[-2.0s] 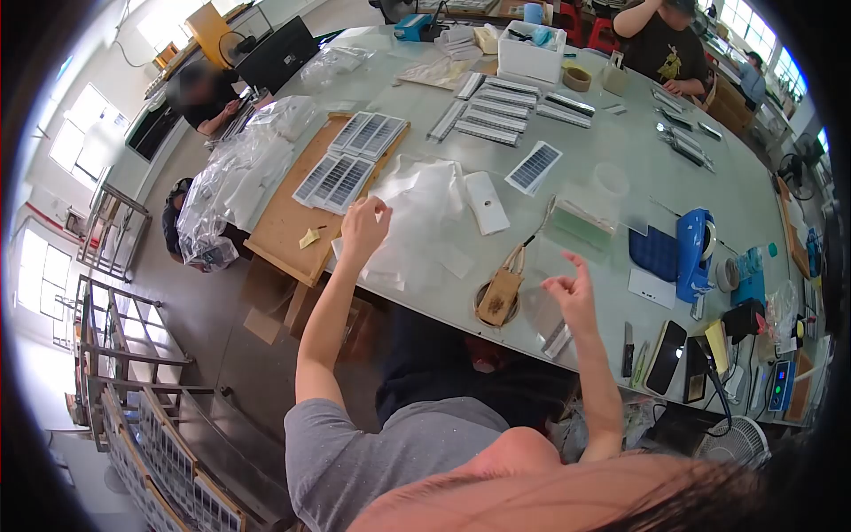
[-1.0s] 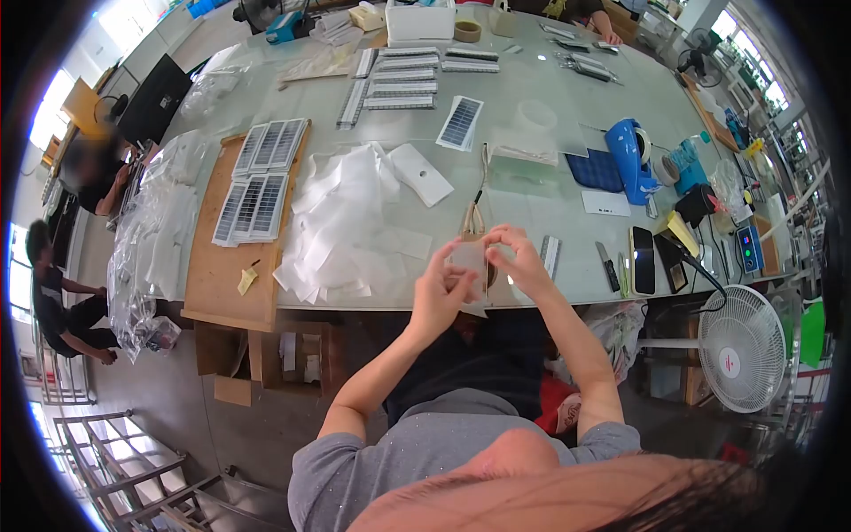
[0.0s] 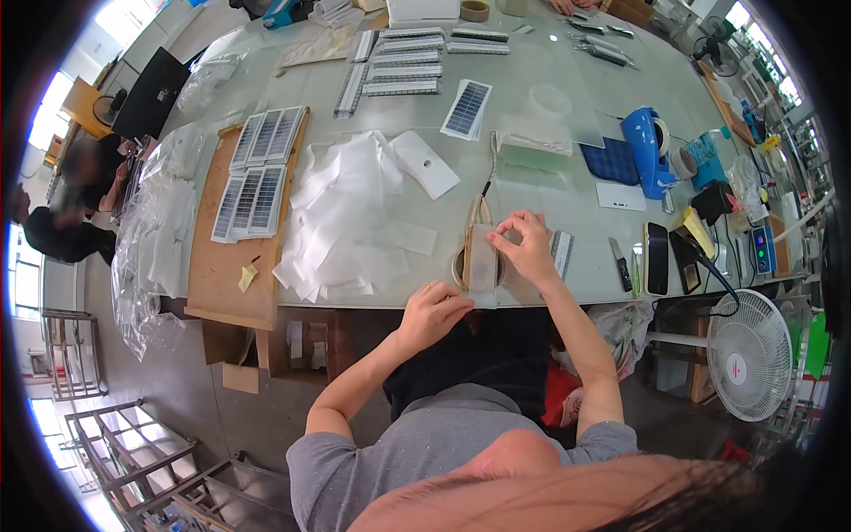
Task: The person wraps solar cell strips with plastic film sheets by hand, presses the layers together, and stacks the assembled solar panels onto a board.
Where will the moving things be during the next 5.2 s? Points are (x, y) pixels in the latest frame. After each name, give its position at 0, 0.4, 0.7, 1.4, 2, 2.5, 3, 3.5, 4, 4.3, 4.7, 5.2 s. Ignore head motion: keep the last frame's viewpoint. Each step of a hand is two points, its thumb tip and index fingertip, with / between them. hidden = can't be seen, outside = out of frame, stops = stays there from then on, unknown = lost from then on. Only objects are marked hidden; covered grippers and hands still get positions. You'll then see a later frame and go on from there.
solar cell strip: (561, 253) (561, 253) (561, 253) (562, 258) (485, 253) (485, 252) (487, 252) (490, 252) (493, 265) (493, 265) (493, 265) hidden
white backing sheet with hole: (425, 164) (425, 164) (425, 164) (425, 164) (425, 164) (425, 164) (425, 164) (425, 164) (425, 164) (426, 158) (478, 236) (485, 260)
left hand: (467, 309)/(469, 304) (466, 305)/(468, 301) (470, 318)/(475, 303) (470, 325)/(481, 302) (467, 324)/(478, 302) (466, 324)/(478, 301) (465, 325)/(477, 301) (463, 325)/(476, 302) (454, 235)/(446, 216) (439, 185)/(430, 175) (465, 276)/(473, 265) (464, 308)/(466, 303)
right hand: (490, 239)/(500, 235) (488, 234)/(498, 228) (531, 237)/(542, 223) (567, 239)/(570, 223) (488, 234)/(493, 222) (489, 236)/(495, 223) (486, 235)/(496, 222) (484, 237)/(493, 225) (494, 226)/(504, 211) (503, 231)/(511, 222) (501, 219)/(492, 226) (498, 256)/(505, 261)

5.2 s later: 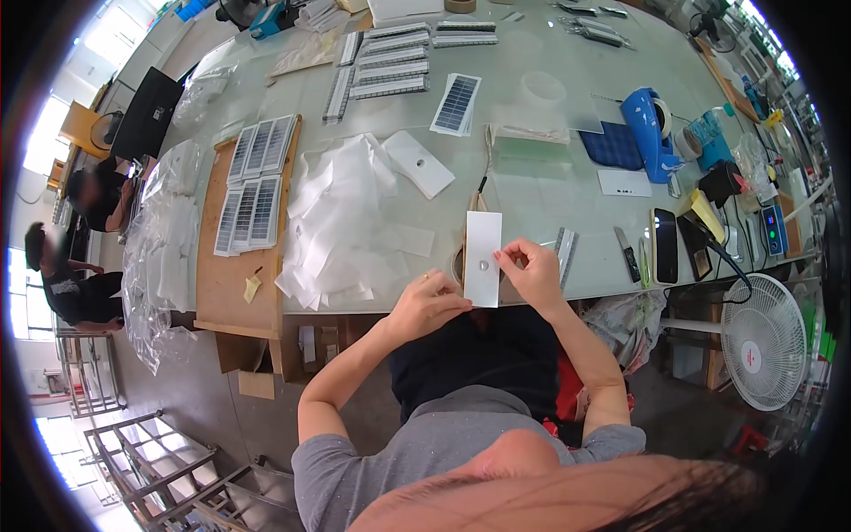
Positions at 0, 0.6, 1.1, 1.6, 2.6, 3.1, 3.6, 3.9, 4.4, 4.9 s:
solar cell strip: hidden hidden hidden (488, 254) (476, 272) (456, 295) (456, 102) stops
clear glass sheet: hidden hidden hidden hidden hidden hidden (536, 147) (556, 141) (505, 263) (478, 261)
left hand: (464, 309)/(465, 304) (463, 309)/(465, 304) (465, 306)/(471, 290) (472, 236)/(478, 239) (458, 275)/(446, 264) (442, 296)/(446, 288) (449, 108)/(435, 110) (413, 142)/(395, 145) (378, 256)/(373, 244) (375, 223)/(375, 221)
right hand: (497, 254)/(504, 258) (495, 253)/(508, 263) (488, 278)/(507, 279) (511, 249)/(525, 244) (500, 254)/(518, 231) (492, 265)/(507, 240) (528, 166)/(528, 154) (571, 120)/(573, 107) (493, 250)/(496, 218) (470, 256)/(474, 223)

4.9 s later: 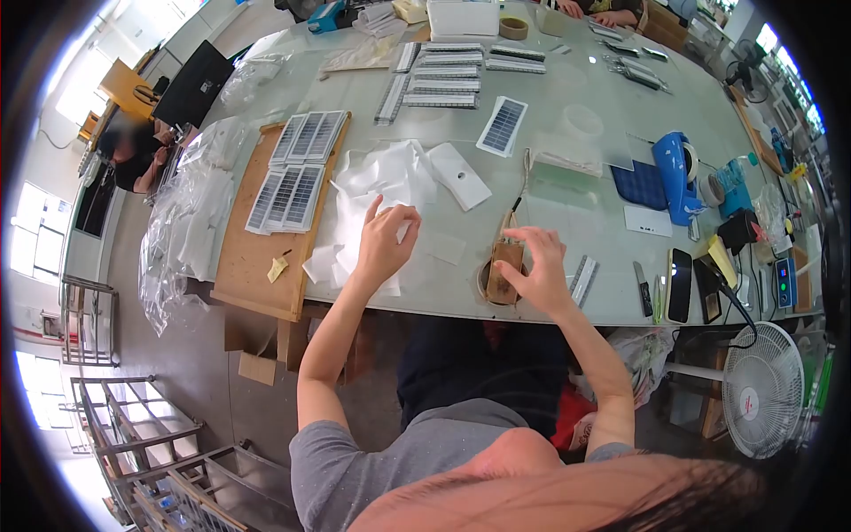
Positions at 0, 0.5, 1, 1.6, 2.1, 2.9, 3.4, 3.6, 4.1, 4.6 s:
translucent plastic film sheet: (406, 233) (424, 237) (495, 283) (507, 286) (505, 273) (508, 270) (508, 270) (508, 270) hidden hidden
solar cell strip: (582, 282) (582, 282) (582, 282) (582, 282) (582, 282) (581, 284) (570, 303) (576, 302) (509, 259) (505, 262)
left hand: (414, 223)/(415, 221) (407, 228)/(407, 222) (497, 299)/(514, 278) (483, 331)/(494, 329) (482, 315)/(486, 310) (489, 347)/(501, 330) (553, 348)/(569, 335) (554, 350)/(571, 334) (488, 341)/(499, 318) (486, 341)/(498, 315)
right hand: (499, 267)/(507, 236) (439, 223)/(442, 219) (509, 254)/(513, 253) (518, 256)/(526, 256) (522, 241)/(528, 241) (578, 288)/(597, 264) (578, 298)/(597, 278) (593, 294)/(603, 273) (515, 257)/(522, 231) (513, 261)/(519, 238)

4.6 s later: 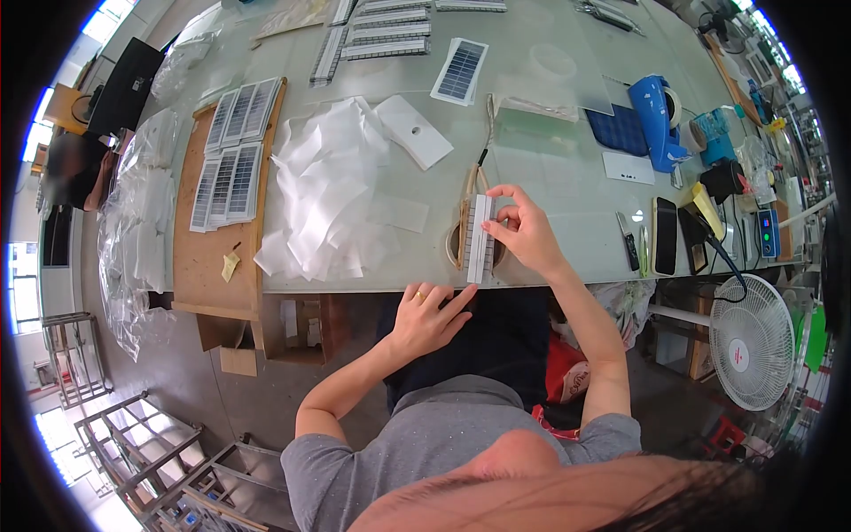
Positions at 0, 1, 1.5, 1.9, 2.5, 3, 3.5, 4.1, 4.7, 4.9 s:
solar cell strip: (480, 239) (482, 242) (483, 241) (487, 241) (481, 259) (514, 295) (514, 295) hidden hidden hidden
white backing sheet with hole: (414, 132) (414, 132) (414, 132) (414, 132) (415, 128) (429, 142) (474, 233) (479, 241) stops
left hand: (464, 315)/(475, 288) (463, 312)/(475, 288) (461, 313)/(476, 287) (460, 313)/(476, 287) (439, 166)/(425, 146) (429, 172)/(424, 160) (460, 277)/(462, 271) (457, 295)/(461, 289) stops
right hand: (486, 225)/(490, 198) (483, 227)/(491, 198) (482, 219)/(490, 198) (480, 220)/(490, 199) (478, 222)/(489, 215) (490, 206)/(494, 204) (500, 221)/(498, 232) (487, 236)/(507, 238) stops

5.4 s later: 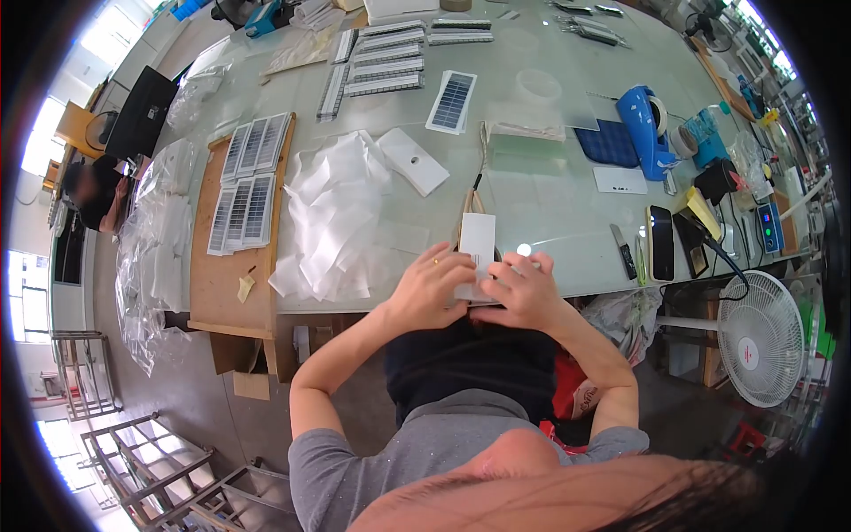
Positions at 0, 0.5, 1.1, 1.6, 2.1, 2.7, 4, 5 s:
solar cell strip: hidden (501, 281) (483, 252) (487, 257) (487, 266) (475, 288) hidden hidden
stack of small solar panels: (451, 104) (451, 104) (451, 104) (451, 104) (451, 104) (451, 104) (454, 109) (204, 202)
left hand: (462, 299)/(471, 280) (465, 220)/(505, 241) (463, 238)/(475, 220) (471, 246)/(480, 223) (470, 249)/(483, 228) (455, 240)/(483, 238) (434, 106)/(454, 119) (201, 209)/(205, 202)
right hand: (480, 299)/(491, 284) (508, 242)/(521, 227) (501, 301)/(513, 294) (504, 300)/(505, 291) (508, 301)/(506, 294) (514, 275)/(518, 268) (452, 82)/(453, 73) (449, 208)/(447, 196)

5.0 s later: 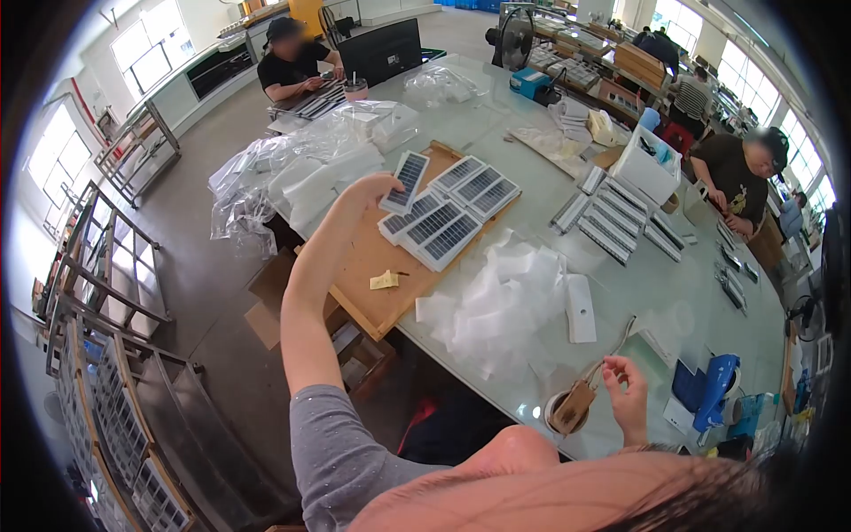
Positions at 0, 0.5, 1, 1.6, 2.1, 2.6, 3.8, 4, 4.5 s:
stack of small solar panels: (406, 182) (435, 173) stops
bundle of solar cell strips: (572, 213) (572, 213) (572, 213) (572, 213) (570, 212) (567, 210) (617, 417) (614, 440) (607, 439)
left hand: (403, 186)/(408, 184) (431, 168)/(434, 164) (441, 152)/(438, 143) (533, 225)/(525, 215) (561, 198)/(553, 206) (555, 210)/(550, 209) (619, 403)/(617, 400) (628, 412)/(629, 402) (553, 400)/(563, 387)
right hand: (605, 372)/(607, 363) (616, 387)/(616, 383) (612, 416)/(615, 410) (591, 390)/(592, 384) (554, 236)/(567, 226) (543, 227)/(551, 223) (625, 426)/(619, 410) (620, 450)/(616, 438) (605, 445)/(615, 443)

